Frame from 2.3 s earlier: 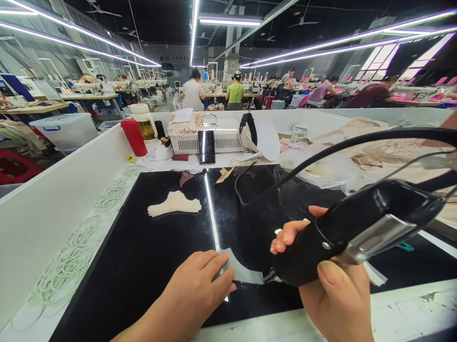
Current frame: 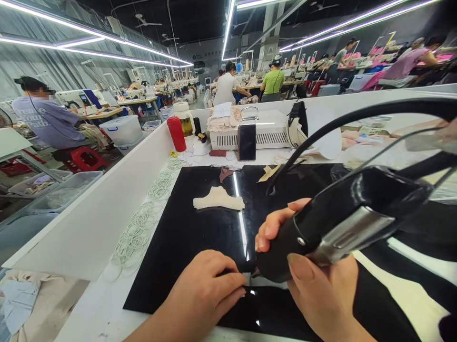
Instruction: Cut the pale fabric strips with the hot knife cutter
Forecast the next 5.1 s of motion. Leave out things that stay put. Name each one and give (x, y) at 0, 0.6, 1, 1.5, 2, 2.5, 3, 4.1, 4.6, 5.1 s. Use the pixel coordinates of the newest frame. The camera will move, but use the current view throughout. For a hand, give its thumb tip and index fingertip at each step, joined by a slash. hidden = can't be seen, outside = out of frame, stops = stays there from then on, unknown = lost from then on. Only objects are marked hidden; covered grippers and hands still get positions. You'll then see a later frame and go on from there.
black hot knife cutter: (339, 220) (336, 219) (337, 222) (339, 232) (366, 222) (417, 211) (396, 219) (394, 256) (389, 254) (429, 232)
translucent layered fabric piece: (263, 281) (262, 283) (259, 282) (252, 280) (267, 284) (287, 286) (286, 288) (272, 293) (269, 296) (272, 279)
left hand: (242, 287)/(248, 285) (248, 291)/(253, 286) (249, 291)/(252, 286) (240, 282)/(246, 284) (240, 287)/(252, 285) (261, 296)/(269, 269) (274, 333)/(285, 270) outside/(290, 263) outside/(290, 267) (245, 270)/(244, 272)
right hand: (287, 244)/(293, 213) (276, 238)/(288, 220) (280, 237)/(288, 215) (283, 248)/(295, 217) (307, 244)/(316, 200) (341, 233)/(347, 198) (329, 241)/(333, 211) (333, 268)/(329, 235) (324, 269)/(325, 233) (376, 239)/(373, 210)

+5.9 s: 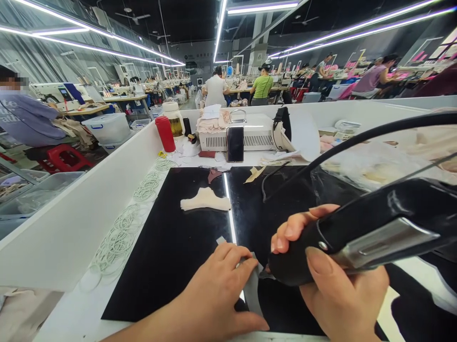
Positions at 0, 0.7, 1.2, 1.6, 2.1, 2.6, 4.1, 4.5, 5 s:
black hot knife cutter: hidden hidden hidden (388, 253) (379, 248) hidden hidden hidden (426, 249)
translucent layered fabric piece: (251, 280) (252, 279) (252, 280) (259, 262) (260, 273) (262, 275) (264, 270) (262, 270) (265, 276)
left hand: (270, 339)/(259, 266) outside/(261, 266) outside/(260, 267) (249, 276)/(256, 281) (255, 292)/(266, 288) (257, 293)/(266, 285) (266, 327)/(268, 285) (265, 326)/(272, 282) (272, 337)/(273, 286)
right hand: (306, 239)/(313, 217) (338, 286)/(329, 238) (350, 299)/(339, 248) (356, 245)/(369, 216) (333, 254)/(336, 222) (326, 253)/(331, 225) (333, 273)/(329, 234) (322, 273)/(321, 235) (366, 242)/(374, 215)

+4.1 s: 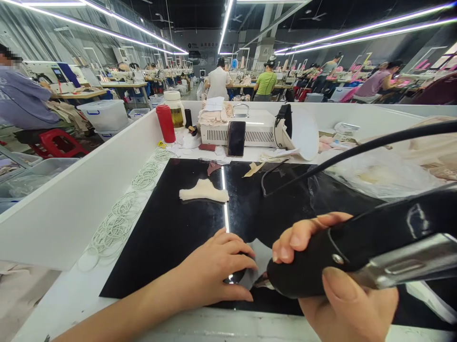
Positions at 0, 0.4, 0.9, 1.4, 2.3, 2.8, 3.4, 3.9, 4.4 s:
black hot knife cutter: hidden hidden (415, 233) (428, 226) (441, 220) (438, 225) hidden hidden hidden
translucent layered fabric piece: (257, 259) (255, 259) (258, 264) (259, 263) (258, 264) (249, 263) (238, 247) (213, 199) (203, 191)
left hand: (255, 309)/(260, 272) (254, 308)/(264, 270) (260, 317)/(264, 273) (260, 316)/(265, 276) (251, 283)/(259, 265) (242, 266)/(244, 260) (236, 246)/(237, 243) (209, 204)/(209, 192) (204, 189)/(202, 181)
right hand: (325, 258)/(323, 224) (314, 258)/(316, 225) (358, 231)/(367, 209) (341, 229)/(355, 211) (353, 222)/(372, 208) unknown

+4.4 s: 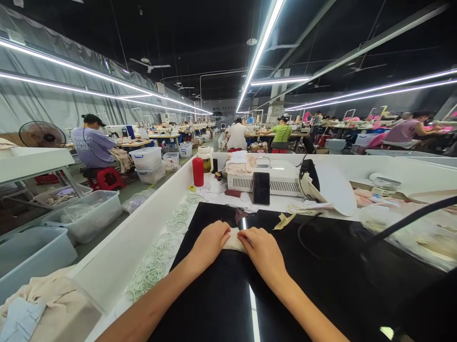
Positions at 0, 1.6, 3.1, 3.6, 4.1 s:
left hand: (235, 237)/(232, 228) outside outside outside outside

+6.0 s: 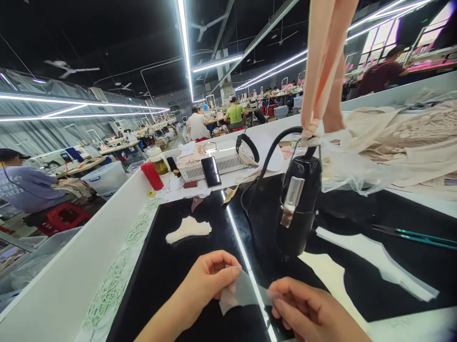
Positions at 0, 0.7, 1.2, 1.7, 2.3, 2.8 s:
sheer cream fabric piece: (244, 292) (230, 284) (231, 278) stops
left hand: (245, 270)/(238, 275) (225, 266)/(226, 265) (217, 261)/(221, 259) (216, 269)/(218, 261) stops

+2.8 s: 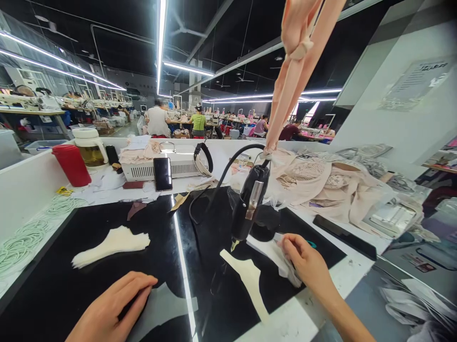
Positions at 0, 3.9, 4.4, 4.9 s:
sheer white fabric piece: (278, 251) outside outside (162, 329)
left hand: (144, 297)/(151, 282) (122, 320)/(125, 339) outside (164, 310)/(162, 316)

